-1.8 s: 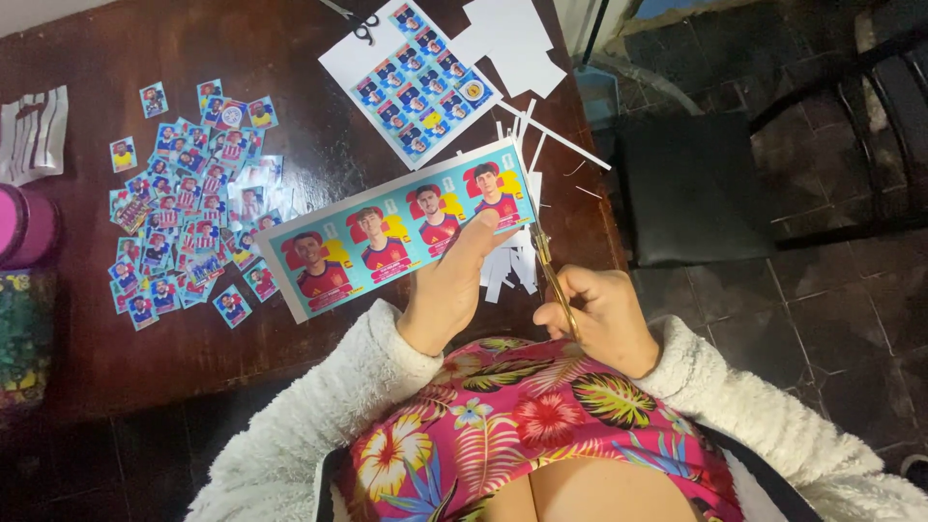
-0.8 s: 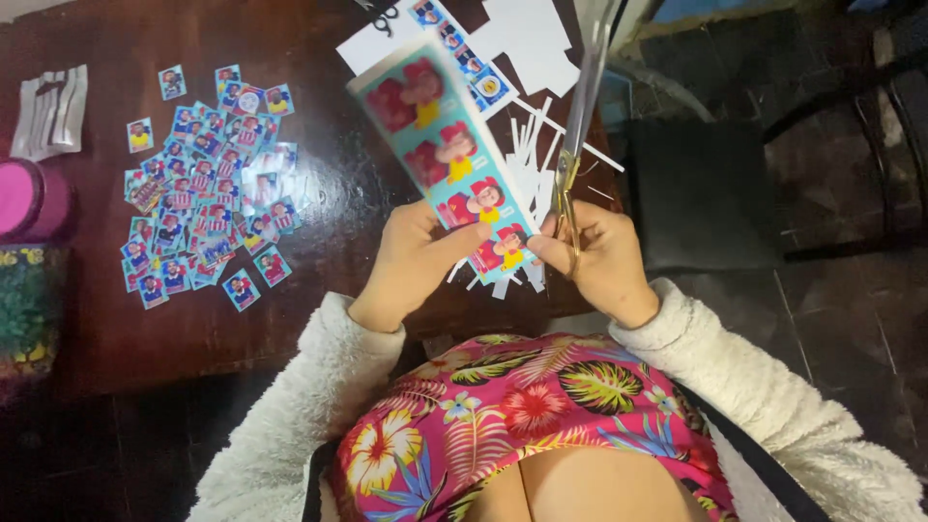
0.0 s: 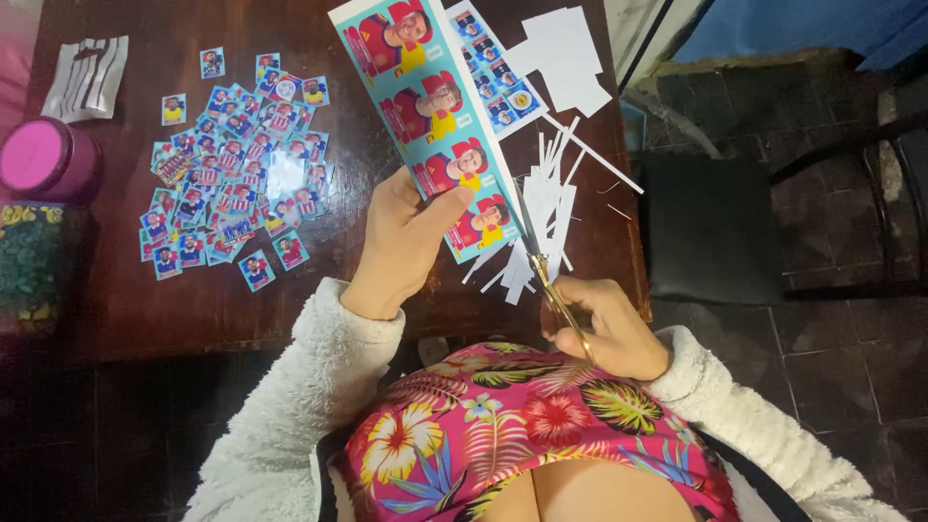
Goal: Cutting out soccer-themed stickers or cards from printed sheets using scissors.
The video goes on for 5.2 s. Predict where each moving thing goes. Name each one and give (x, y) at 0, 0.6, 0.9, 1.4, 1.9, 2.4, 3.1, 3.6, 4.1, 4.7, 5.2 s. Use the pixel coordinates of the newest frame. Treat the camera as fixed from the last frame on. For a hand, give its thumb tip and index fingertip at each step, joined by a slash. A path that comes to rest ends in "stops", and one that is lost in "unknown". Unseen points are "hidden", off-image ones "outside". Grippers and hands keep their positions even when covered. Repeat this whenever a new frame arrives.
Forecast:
gold-handled scissors: (538, 264) (537, 263) (536, 263) (539, 265) (540, 266) (539, 257) (559, 272) (554, 266) (556, 273) (564, 249) (565, 246)
strip of red-jersey player stickers: (431, 123) (433, 124) (432, 124) (433, 120) (434, 118) (454, 120) (494, 179) (490, 177) (491, 173) (520, 206) (527, 211)
left hand: (465, 194)/(469, 165) (467, 195)/(472, 165) (467, 195)/(472, 165) (468, 195)/(473, 162) (469, 192)/(471, 160) (473, 184)/(452, 134) (491, 230)/(480, 181) (488, 229)/(476, 178) (490, 221)/(476, 169) (507, 246)/(506, 198) (517, 251)/(517, 201)
right hand: (560, 342)/(556, 330) (554, 343)/(556, 328) (553, 344)/(558, 329) (545, 343)/(565, 331) (543, 334)/(563, 332) (541, 328)/(570, 331) (551, 339)/(562, 327) (541, 328)/(564, 326) (541, 315)/(562, 319) (550, 315)/(556, 297) (539, 302)/(561, 300)

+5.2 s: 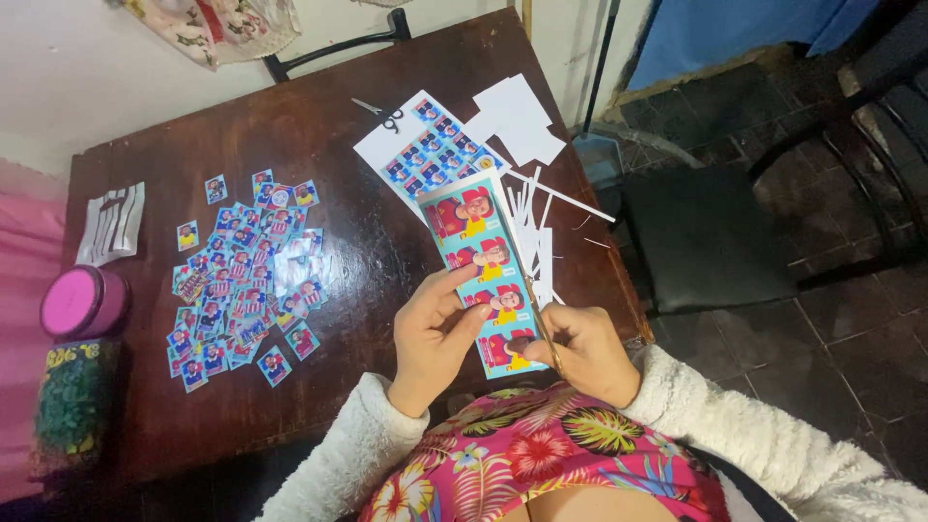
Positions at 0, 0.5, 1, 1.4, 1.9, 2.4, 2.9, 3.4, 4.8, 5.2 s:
gold-handled scissors: (532, 297) (536, 304) (541, 293) (554, 256) (517, 196) (532, 257) (526, 307) (522, 307) (530, 308) (533, 304)
strip of red-jersey player stickers: (484, 276) (491, 276) (507, 275) (464, 307) (427, 312) (398, 284) (405, 289) (402, 291) (408, 291) (415, 291)
left hand: (485, 312)/(473, 269) (489, 313)/(480, 272) (503, 301)/(497, 264) (451, 321)/(462, 293) (398, 320)/(413, 282) (459, 277)/(460, 265) (465, 278)/(473, 261) (462, 279)/(463, 267) (467, 280)/(465, 265) (475, 280)/(473, 263)
right hand: (520, 353)/(543, 347) (520, 348)/(542, 346) (528, 317)/(541, 328) (542, 289)/(555, 300) (510, 264)/(519, 262) (533, 315)/(535, 317) (547, 367)/(539, 362) (542, 371)/(536, 365) (535, 364)/(545, 365) (537, 367)/(550, 366)

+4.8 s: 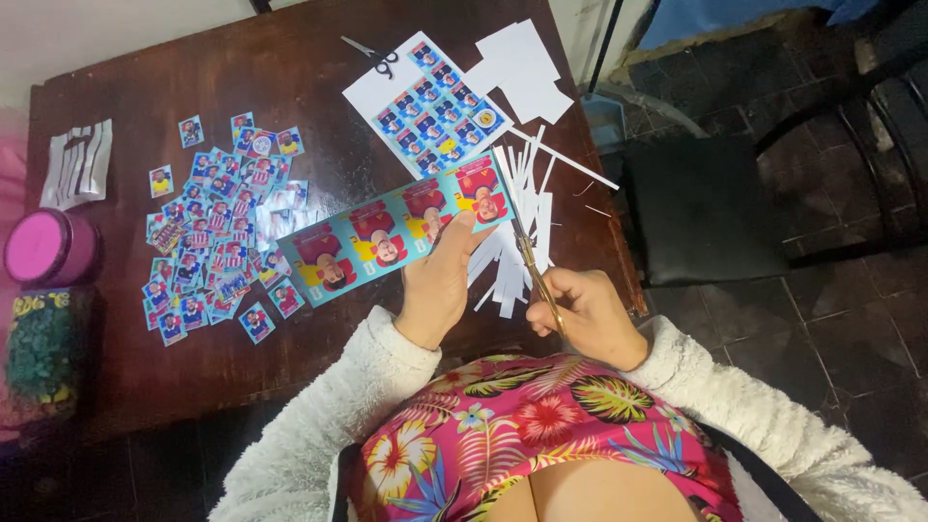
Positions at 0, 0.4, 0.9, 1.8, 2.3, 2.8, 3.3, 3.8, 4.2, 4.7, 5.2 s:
gold-handled scissors: (526, 254) (530, 250) (565, 234) (362, 254) (415, 212) (389, 202) (351, 188) (374, 306) (348, 301) stops
strip of red-jersey player stickers: (397, 229) (405, 229) (429, 241) (350, 322) (378, 279) (342, 281) (300, 284) (265, 292) (271, 297) stops
left hand: (463, 220)/(461, 204) (471, 220)/(470, 202) (470, 261)/(467, 250) (326, 379)/(326, 384) (327, 350)/(327, 354) (282, 346)/(271, 311) (316, 289)/(323, 282) (279, 291)/(272, 276) (283, 294)/(281, 278) stops
right hand: (528, 312)/(539, 313) (530, 315)/(543, 315) (548, 294)/(562, 295) (378, 286)/(374, 270) (416, 235)/(411, 224) unknown

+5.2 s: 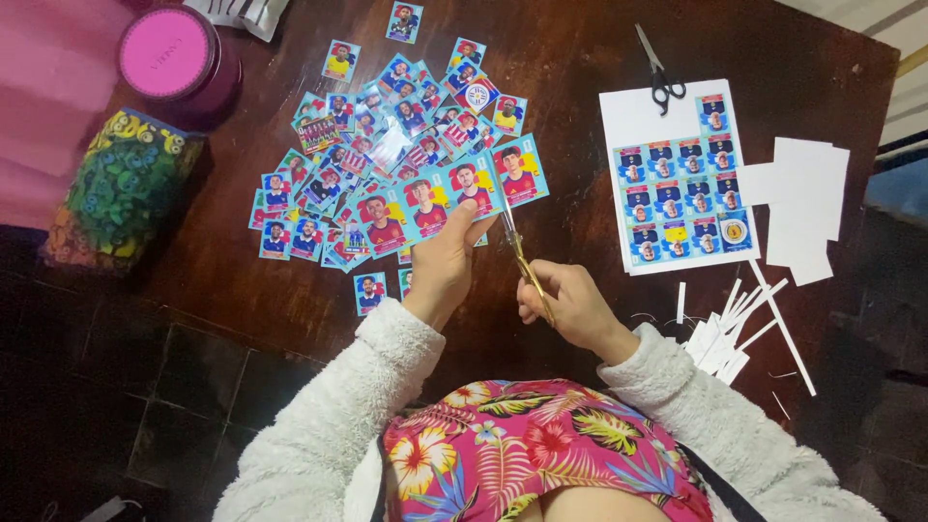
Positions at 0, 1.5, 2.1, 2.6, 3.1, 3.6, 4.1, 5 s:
gold-handled scissors: (516, 246) (545, 167) (541, 260) (518, 248) (518, 250) (517, 246) (516, 243) (505, 221)
strip of red-jersey player stickers: (450, 197) (459, 199) (448, 187) (475, 191) (474, 193) (475, 194) (475, 187) (456, 238)
left hand: (469, 203)/(464, 181) (491, 202)/(489, 187) (445, 208)/(434, 179) (471, 211)/(468, 186) (470, 212)/(467, 186) (470, 211)/(468, 183) (472, 205)/(468, 180) (467, 243)/(460, 221)
right hand: (520, 289)/(522, 300) (530, 208)/(528, 216) (546, 299)/(537, 298) (517, 294)/(520, 296) (526, 296)/(520, 296) (522, 295)/(522, 302) (516, 286)/(522, 297) (496, 251)/(497, 256)

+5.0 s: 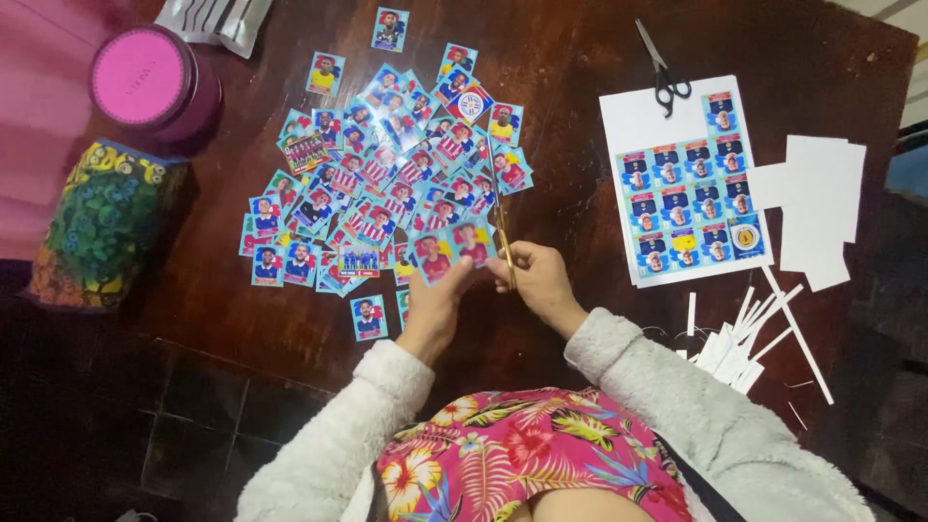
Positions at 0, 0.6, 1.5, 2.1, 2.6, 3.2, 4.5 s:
gold-handled scissors: (502, 232) (527, 290) (498, 274) (495, 270) (498, 262) (537, 289) (753, 205)
strip of red-jersey player stickers: (452, 251) (455, 212) (467, 218) (468, 218) (474, 213) (412, 249) hidden
left hand: (463, 257)/(456, 234) (428, 228)/(421, 243) (444, 232)/(436, 252) (444, 232)/(435, 249) (455, 220)/(452, 230) (412, 251)/(411, 259) (411, 322)/(405, 308)
right hand: (493, 262)/(494, 267) (528, 335)/(532, 332) (511, 321)/(509, 323) (503, 318)/(511, 328) (500, 300)/(508, 312) (533, 327)/(540, 339) (704, 237)/(769, 235)

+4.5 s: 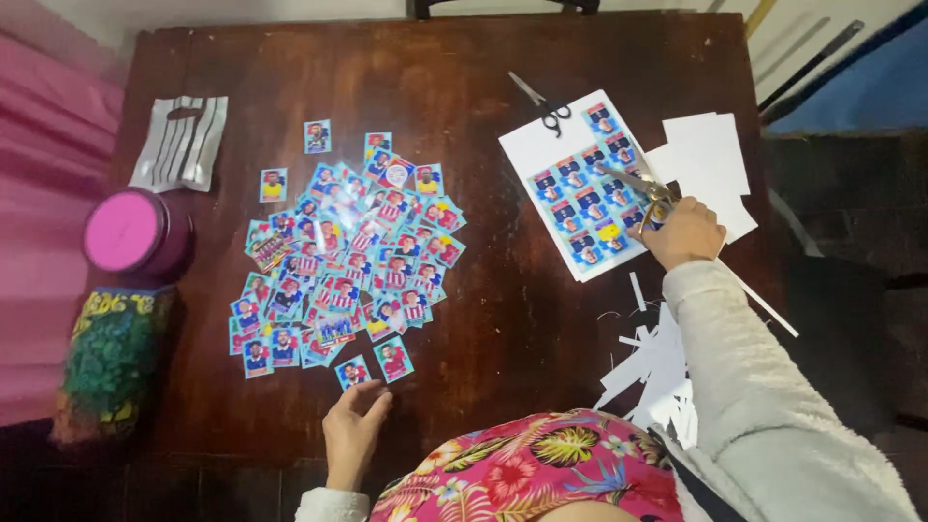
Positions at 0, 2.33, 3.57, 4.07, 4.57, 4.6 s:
gold-handled scissors: (655, 196) (924, 407) outside hidden hidden hidden
sheet of blue-jersey player stickers: (583, 184) (811, 215) (631, 250) (516, 380) (344, 233) (346, 235)
left hand: (387, 397)/(379, 385) (536, 175)/(507, 143) (425, 275)/(431, 239) (500, 351)/(513, 300) (363, 331)/(368, 314) (363, 336)/(366, 317)
right hand: (627, 236)/(681, 216) outside (809, 271)/(851, 264) unknown

